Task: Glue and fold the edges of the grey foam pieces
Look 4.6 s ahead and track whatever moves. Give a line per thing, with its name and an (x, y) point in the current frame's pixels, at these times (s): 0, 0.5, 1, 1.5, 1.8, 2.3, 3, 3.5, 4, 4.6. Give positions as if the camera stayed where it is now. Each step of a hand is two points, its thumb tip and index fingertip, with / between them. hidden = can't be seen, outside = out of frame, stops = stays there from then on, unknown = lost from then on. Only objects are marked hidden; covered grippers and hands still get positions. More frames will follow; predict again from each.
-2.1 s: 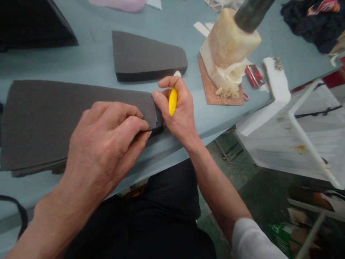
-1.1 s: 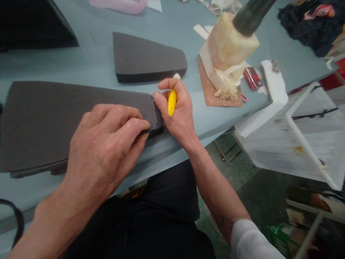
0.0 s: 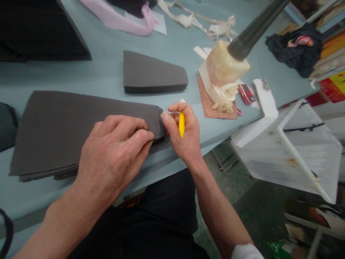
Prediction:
yellow-handled glue brush: (182, 118) (181, 119) (178, 117) (177, 115) (176, 115) (173, 111) stops
grey tapered foam piece: (84, 131) (84, 131) (85, 130) (86, 130) (83, 130) (78, 132) (81, 131) (92, 131) (99, 130) (106, 128)
left hand: (145, 139)/(150, 141) (148, 140)/(151, 142) (148, 140)/(150, 142) (148, 143)/(152, 143) (144, 146)/(150, 137) (143, 146)/(150, 134) (145, 143)/(150, 135) (144, 147)/(153, 134) (150, 144)/(151, 135) (97, 156)/(33, 115)
right hand: (159, 112)/(169, 112) (159, 115)/(169, 112) (149, 115)/(164, 110) (151, 114)/(163, 109) (151, 115)/(163, 109) (150, 112)/(159, 106) (149, 112)/(158, 108) (150, 113)/(159, 108) (150, 115)/(160, 109) (153, 115)/(160, 107)

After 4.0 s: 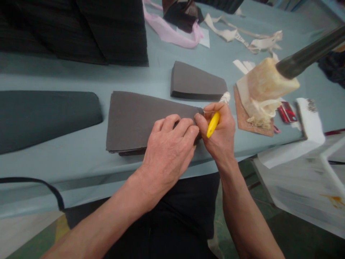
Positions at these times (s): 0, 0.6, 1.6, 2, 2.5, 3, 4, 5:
left hand: (192, 141)/(193, 134) (164, 141)/(150, 104) (130, 153)/(121, 119) (128, 152)/(118, 116) (127, 151)/(120, 118) (128, 151)/(120, 118) (129, 148)/(120, 117) (129, 147)/(122, 117)

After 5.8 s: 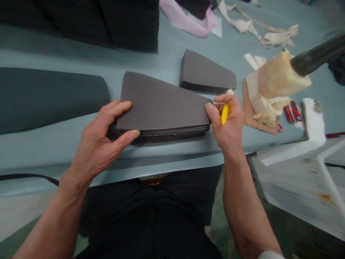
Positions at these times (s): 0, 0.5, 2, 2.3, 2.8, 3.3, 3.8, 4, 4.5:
yellow-handled glue brush: (226, 108) (224, 107) (228, 106) (230, 109) (229, 110) (241, 120) (231, 121) stops
grey tapered foam piece: (161, 104) (160, 104) (166, 114) stops
left hand: (137, 132)/(130, 103) (138, 133)/(126, 101) (173, 114)/(168, 76) (204, 129)/(196, 85) (198, 127)/(188, 90) (203, 89)/(184, 97) (198, 90)/(182, 97) (190, 96)/(185, 96) (188, 98)/(184, 97)
right hand: (207, 106)/(214, 102) (205, 103)/(213, 102) (211, 98)/(216, 100) (216, 101)/(217, 102) (212, 101)/(216, 102) (210, 117)/(224, 111) (192, 130)/(215, 114) stops

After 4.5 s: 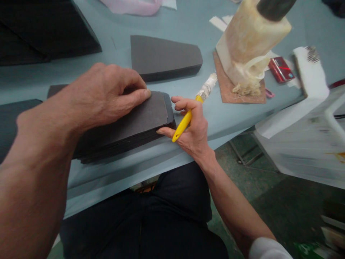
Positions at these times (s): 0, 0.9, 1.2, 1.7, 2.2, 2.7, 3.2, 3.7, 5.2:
yellow-handled glue brush: (194, 109) (197, 108) (193, 107) (195, 108) (197, 110) (195, 113) (204, 111) (154, 106) hidden
dark charcoal tapered sheet: (11, 119) (11, 119) (11, 119) (11, 119) (11, 119) (11, 119) outside outside hidden
left hand: (144, 96)/(142, 95) (148, 94)/(140, 99) (146, 92)/(137, 102) (139, 73)/(125, 88) unknown
right hand: (155, 132)/(175, 107) (152, 137)/(177, 102) (147, 136)/(173, 101) (157, 134)/(180, 99) (167, 123)/(187, 104) (171, 120)/(188, 109) (185, 109)/(198, 105) (122, 114)/(143, 102) unknown

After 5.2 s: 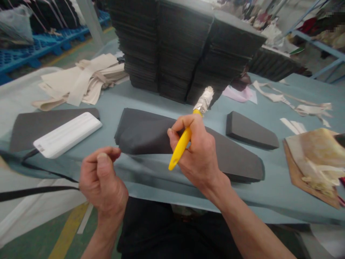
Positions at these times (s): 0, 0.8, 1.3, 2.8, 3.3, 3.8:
yellow-handled glue brush: (191, 129) (253, 151) (261, 149) (312, 169) (300, 165) (293, 164)
dark charcoal tapered sheet: (151, 135) (187, 159) (190, 150) (236, 155) (227, 150) (222, 148)
left hand: (111, 155)/(117, 152) (135, 148)/(146, 149) unknown
right hand: (174, 134)/(174, 134) (218, 150)/(231, 150) (235, 149)/(241, 147) (273, 155)/(291, 159) (270, 155)/(281, 158) (264, 157)/(274, 158)

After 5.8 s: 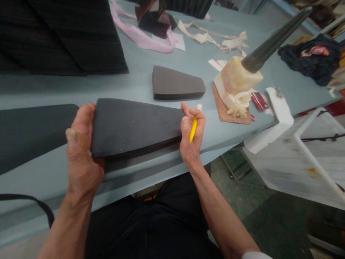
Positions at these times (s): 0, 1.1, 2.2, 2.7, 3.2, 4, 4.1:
yellow-handled glue brush: (195, 123) (195, 125) (208, 127) (216, 102) (201, 90) (212, 90) (217, 90)
left hand: (70, 129)/(90, 103) (87, 150)/(97, 116) (10, 154)/(93, 119) unknown
right hand: (184, 119)/(187, 113) (181, 123)/(186, 117) (195, 123)/(199, 116) (198, 101)/(204, 96) (188, 92)/(189, 87) (197, 91)/(196, 87) (201, 90)/(198, 86)

